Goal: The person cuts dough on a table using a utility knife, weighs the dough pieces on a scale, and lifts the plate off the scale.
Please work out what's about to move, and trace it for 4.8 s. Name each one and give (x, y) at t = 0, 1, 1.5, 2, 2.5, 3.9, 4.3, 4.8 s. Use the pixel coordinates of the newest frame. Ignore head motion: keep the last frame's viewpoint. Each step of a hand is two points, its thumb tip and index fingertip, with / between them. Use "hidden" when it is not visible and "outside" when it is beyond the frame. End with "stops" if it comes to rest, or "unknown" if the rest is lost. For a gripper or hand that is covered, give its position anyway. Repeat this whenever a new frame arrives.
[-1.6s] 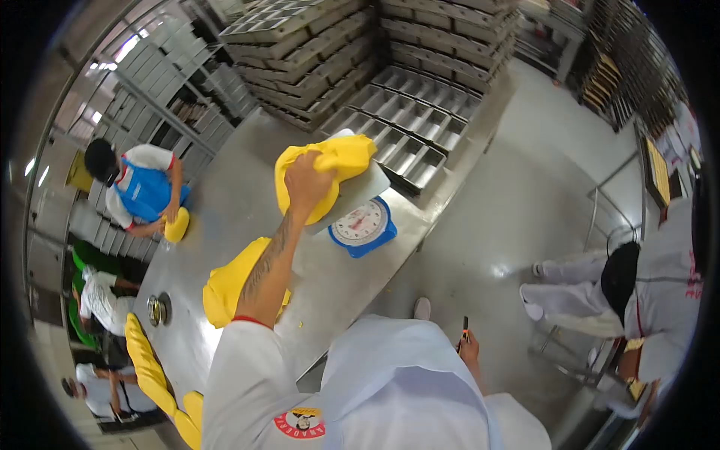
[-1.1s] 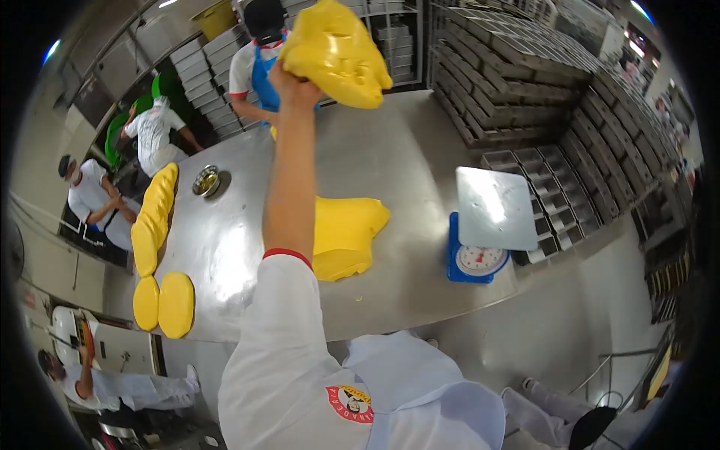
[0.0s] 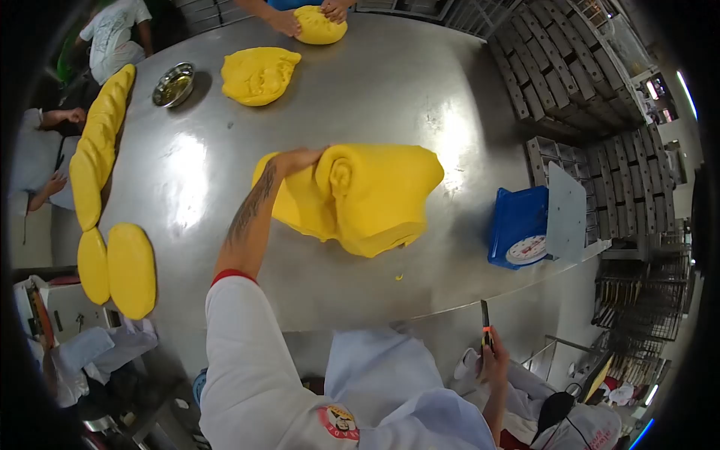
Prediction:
utility knife: (486, 331) (314, 235) (313, 199) (392, 309) (483, 348) (470, 376) (497, 343) (409, 271)
large yellow dough slab: (366, 197) (344, 221) (352, 214) (371, 205) (371, 205) (371, 205) (371, 205) (367, 210)
yellow dough portion: hidden hidden (283, 263) (291, 273) (334, 303) (572, 224) stops
left hand: (332, 147)/(324, 166) (282, 252)/(275, 241) (301, 229)/(282, 215) (275, 274)/(264, 255) (343, 310)/(336, 275) (544, 246)/(538, 226) (341, 283)/(325, 276) (352, 262)/(346, 255)
right hand: (484, 348)/(490, 330) (335, 259)/(315, 232) (340, 237)/(321, 208) (411, 324)/(394, 303) (479, 355)/(489, 342) (465, 378)/(474, 373) (491, 354)/(499, 343) (429, 295)/(419, 276)

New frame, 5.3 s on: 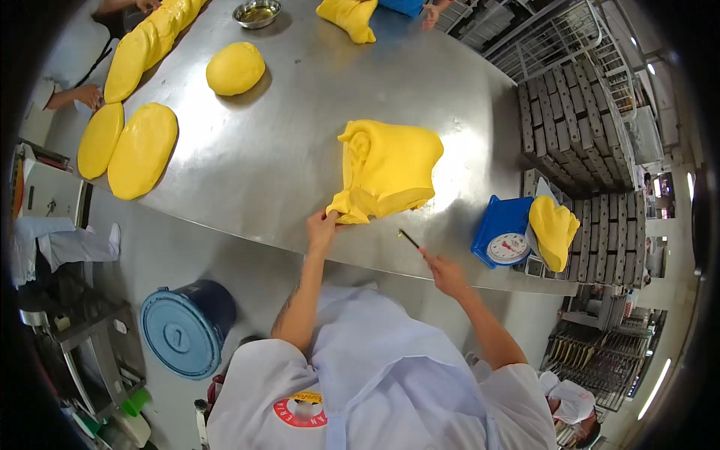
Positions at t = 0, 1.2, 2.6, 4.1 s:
utility knife: (421, 250) (476, 343) (449, 341) (335, 169)
small yellow dough scrap: (349, 207) (580, 245) hidden hidden
left hand: (336, 211)/(340, 209) (570, 253)/(584, 241) (363, 211)/(362, 215) (323, 176)/(322, 176)
right hand: (427, 261)/(415, 242) (467, 349)/(479, 343) (445, 343)/(452, 337) (346, 202)/(342, 174)

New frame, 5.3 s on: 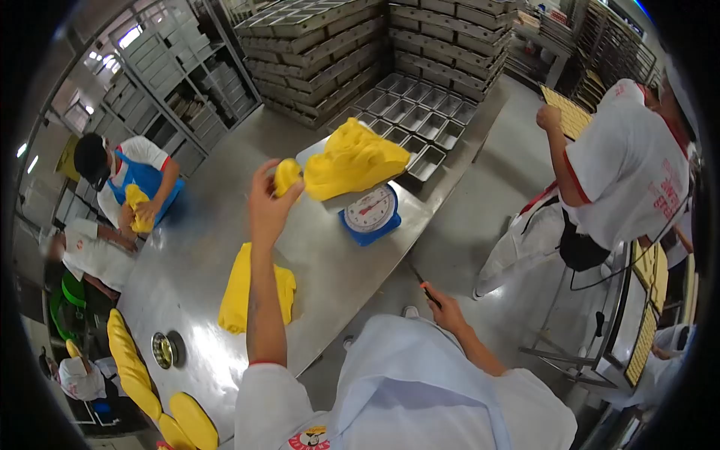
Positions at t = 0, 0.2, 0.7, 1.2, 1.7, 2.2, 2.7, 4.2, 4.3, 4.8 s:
utility knife: (425, 288) (463, 284) (485, 283) (477, 327) (453, 287) (245, 343) (268, 346) (483, 266) (485, 268) (490, 268)
small yellow dough scrap: (287, 175) (344, 136) hidden hidden hidden hidden hidden hidden hidden hidden
small yellow dough scrap: hidden hidden hidden hidden hidden (261, 346) (266, 360) hidden hidden hidden
left hand: (300, 190)/(280, 167) (351, 140)/(340, 129) (319, 147)/(303, 131) (269, 320)/(265, 320) (251, 317)/(249, 317) (265, 348)/(271, 349) (268, 366)/(269, 364) (395, 140)/(376, 109) (394, 137)/(377, 109) (403, 124)/(387, 107)
right hand: (432, 301)/(428, 283) (463, 299)/(464, 281) (484, 294)/(487, 280) (476, 329)/(477, 318) (455, 294)/(446, 283) (266, 336)/(246, 339) (291, 338)/(271, 342) (484, 280)/(486, 266) (486, 280)/(487, 266) (490, 280)/(492, 267)

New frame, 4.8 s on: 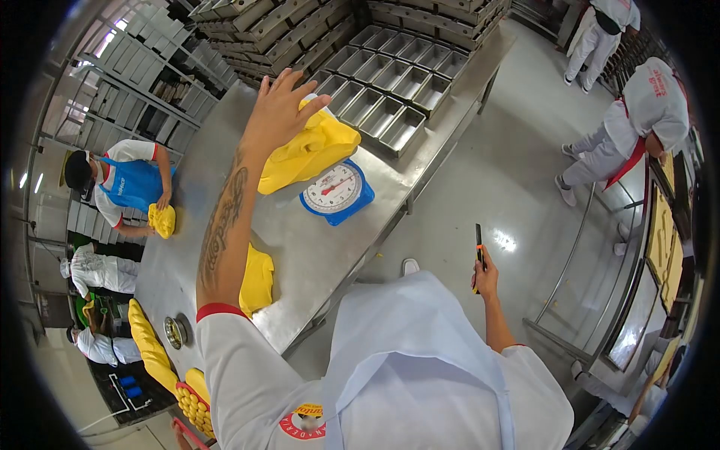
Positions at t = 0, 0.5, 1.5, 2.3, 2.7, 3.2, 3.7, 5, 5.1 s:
utility knife: (479, 249) (475, 250) hidden (244, 256) (213, 290) (198, 288) (271, 292) (417, 259) (437, 250)
large yellow dough slab: (254, 279) (254, 279) (254, 279) (246, 273) (247, 277) (248, 280) (241, 264) stops
yellow dough portion: (313, 148) (313, 148) (132, 190) (172, 262) stops
yellow dough portion: hidden hidden hidden hidden hidden hidden (224, 316) (219, 339) (204, 331)
left hand: (326, 104)/(312, 84) (335, 134)/(307, 85) (95, 233)/(92, 219) (213, 284)/(203, 283) (219, 302)/(210, 300) (212, 299)/(211, 299) (203, 310)/(203, 307) (217, 349)/(215, 338) (195, 343)/(192, 327)
right hand: (478, 262)/(482, 247) (474, 264)/(477, 249) (435, 272)/(437, 257) (261, 271)/(248, 262) (225, 291)/(215, 289) (207, 288)/(201, 286) (280, 296)/(266, 291) (428, 271)/(416, 257) (445, 265)/(436, 250)

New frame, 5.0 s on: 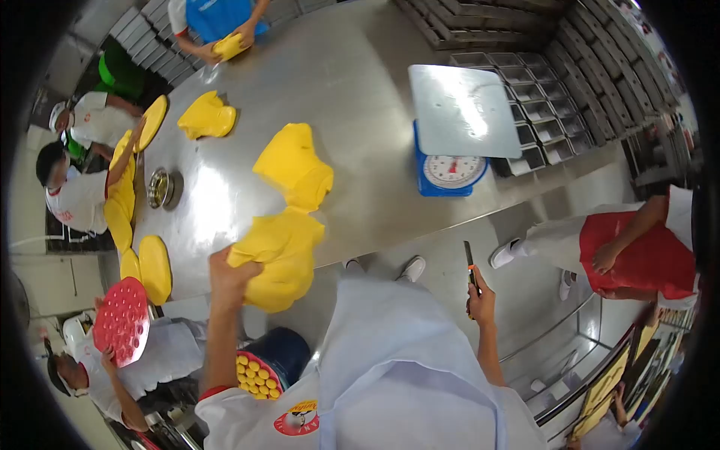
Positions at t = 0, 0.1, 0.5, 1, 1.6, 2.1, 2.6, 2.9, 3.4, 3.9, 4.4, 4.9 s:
utility knife: (471, 270) (489, 273) (501, 282) (487, 310) (490, 290) (526, 235) (407, 125) (427, 156) (433, 237) (458, 260) (481, 293) (525, 239)
yellow dough portion: (278, 259) (287, 252) (470, 91) (477, 111) (459, 112) (460, 116) (444, 112) stops
small yellow dough scrap: hidden hidden hidden hidden hidden hidden (388, 117) (387, 127) (318, 109) (346, 180) (357, 207) (348, 212)
left hand: (259, 265)/(257, 247) (252, 256)/(250, 228) outside (448, 81)/(450, 70) (396, 89)/(398, 78) (428, 121)/(412, 81) (391, 117)/(391, 109) (382, 123)/(391, 112) (309, 109)/(317, 99) (349, 181)/(348, 169) (366, 208)/(362, 190) (404, 83)/(398, 89)
right hand: (472, 285)/(474, 269) (486, 289)/(489, 273) (495, 296)/(504, 283) (479, 318)/(490, 307) (483, 302)/(492, 290) (516, 261)/(531, 234) (415, 176)/(413, 134) (421, 220)/(419, 166) (433, 263)/(439, 236) (451, 278)/(462, 262) (474, 303)/(484, 289) (520, 267)/(531, 242)

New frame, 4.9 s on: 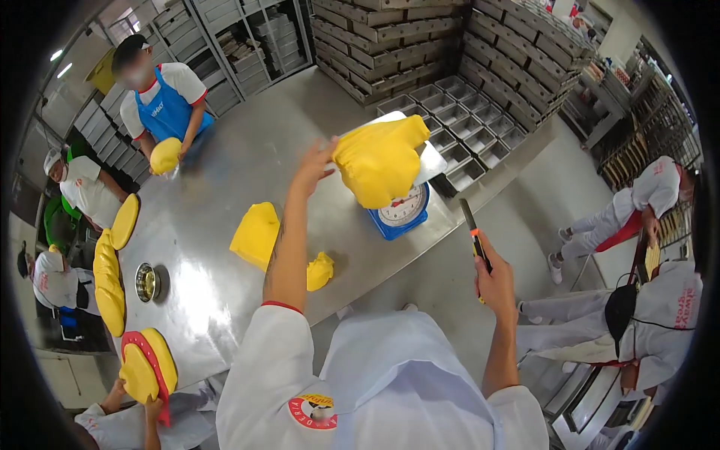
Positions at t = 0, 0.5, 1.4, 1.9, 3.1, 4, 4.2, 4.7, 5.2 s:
utility knife: (476, 234) (433, 240) (359, 249) (396, 273) (478, 322) (460, 326) (455, 327) (444, 313) (291, 231)
large yellow dough slab: (258, 235) (258, 235) (258, 235) (258, 235) (258, 235) (258, 235) (258, 235) (267, 243) (261, 272)
yellow dough portion: (380, 157) (383, 149) (381, 163) (381, 163) (381, 163) (181, 116) (146, 150) (177, 196) (177, 196)
small yellow dough scrap: hidden (331, 160) (306, 167) (318, 259) hidden (312, 266) stops
left hand: (334, 143)/(332, 150) (327, 162)/(332, 166) (289, 171)/(292, 164) (322, 255)/(313, 241) (400, 217)/(379, 184) (122, 106)/(130, 100) (124, 149)/(121, 158) (263, 211)/(245, 207) (236, 276)/(233, 282)
right hand: (481, 260)/(482, 234) (333, 168)/(336, 140) (365, 274)/(365, 244) (402, 290)/(401, 270) (474, 322)/(478, 311) (453, 315)/(456, 303) (451, 327)/(454, 316) (444, 327)/(445, 312) (304, 248)/(292, 228)

